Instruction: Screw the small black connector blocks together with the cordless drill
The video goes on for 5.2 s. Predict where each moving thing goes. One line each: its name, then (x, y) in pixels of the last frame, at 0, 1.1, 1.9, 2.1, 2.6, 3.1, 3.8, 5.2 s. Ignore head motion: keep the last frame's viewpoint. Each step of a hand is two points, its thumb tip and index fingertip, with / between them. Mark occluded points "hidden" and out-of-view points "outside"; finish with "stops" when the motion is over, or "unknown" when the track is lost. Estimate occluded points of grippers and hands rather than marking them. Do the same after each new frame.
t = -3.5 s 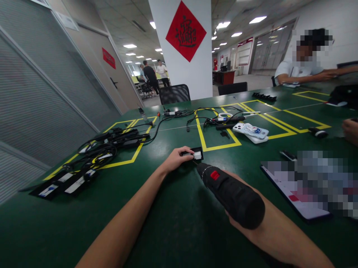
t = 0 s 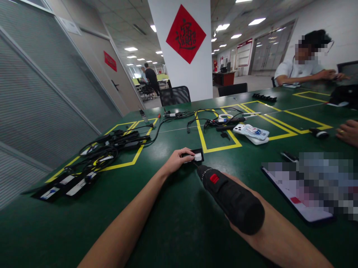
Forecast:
black cordless drill: (232, 199) (231, 199) (231, 199) (232, 199) (232, 196) (226, 190) (223, 191) (225, 187)
right hand: (231, 215)/(219, 174) (230, 215)/(219, 173) (233, 216)/(219, 173) (232, 214)/(219, 173) (230, 209)/(220, 171) (227, 206)/(218, 172) (225, 210)/(212, 171) (224, 209)/(213, 171)

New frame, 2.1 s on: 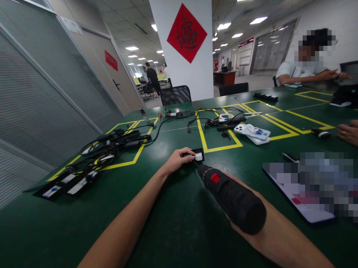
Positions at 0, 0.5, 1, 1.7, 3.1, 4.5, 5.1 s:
black cordless drill: (233, 199) (232, 196) (227, 190) (224, 191) (226, 187) (209, 192) (211, 196)
white connector insert: (199, 157) (199, 156) (198, 155) (198, 153) (197, 154) (197, 155) (189, 156)
right hand: (233, 214)/(220, 173) (231, 209)/(221, 171) (228, 206)/(219, 171) (226, 211)/(213, 171) (225, 209)/(214, 171) (209, 206)/(215, 171) (194, 148)/(195, 143)

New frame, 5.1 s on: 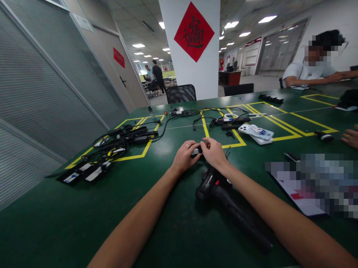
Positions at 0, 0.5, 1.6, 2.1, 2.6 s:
small black connector housing: (197, 150) (198, 148) (185, 152) (88, 203) hidden
white connector insert: (196, 152) (197, 151) (206, 143) (206, 144) (203, 146)
left hand: (200, 155)/(202, 146) (200, 155)/(199, 142) (184, 152)/(182, 147) (93, 198)/(83, 196) (148, 166)/(139, 149)
right hand: (200, 145)/(201, 140) (199, 147)/(199, 143) (209, 147)/(210, 143) (208, 149)/(210, 145) (207, 150)/(208, 145)

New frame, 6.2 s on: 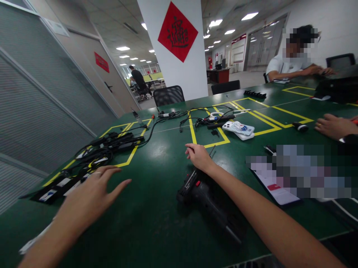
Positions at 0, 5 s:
right hand: (184, 151)/(184, 147) (183, 159)/(184, 154)

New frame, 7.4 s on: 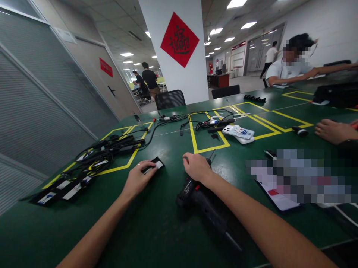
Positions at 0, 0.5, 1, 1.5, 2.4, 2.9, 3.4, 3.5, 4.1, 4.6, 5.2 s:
black cordless drill: (196, 194) (196, 194) (196, 194) (196, 194) (196, 194) (196, 194) (196, 194) (195, 191) (198, 190) (197, 188) (202, 178)
small black connector housing: (154, 166) (179, 159) (180, 161) (178, 162) (178, 162) (178, 162) (184, 160) stops
white connector insert: (157, 165) (183, 160) (181, 163) (180, 163) (176, 164) (177, 163) (181, 163) stops
left hand: (158, 169)/(157, 166) (183, 164)/(183, 156) (182, 167)/(183, 157) (182, 167)/(183, 159) (180, 167)/(183, 161) (182, 167)/(184, 160) stops
right hand: (183, 163)/(184, 158) (185, 161)/(186, 157) (183, 162)/(183, 159) (181, 163)/(181, 159) (180, 162)/(181, 159) (180, 159)/(181, 156) (184, 167)/(185, 164) (186, 187)/(190, 173) (189, 217)/(200, 175) (180, 215)/(200, 174) (202, 196)/(205, 159)

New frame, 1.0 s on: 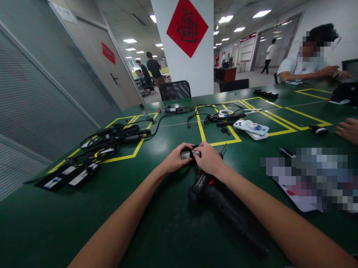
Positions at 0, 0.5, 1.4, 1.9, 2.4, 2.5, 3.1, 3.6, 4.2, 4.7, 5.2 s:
black cordless drill: (209, 188) (209, 188) (209, 188) (209, 188) (209, 188) (208, 185) (209, 184) (209, 181) (218, 172) (262, 176) (256, 178)
right hand: (194, 155)/(194, 151) (192, 155)/(192, 151) (190, 154)/(191, 151) (190, 151)/(191, 148) (200, 159)/(199, 156) (202, 180)/(205, 166) (203, 211)/(213, 168) (195, 209)/(214, 168) (223, 191)/(225, 151) (240, 187)/(237, 179) unknown

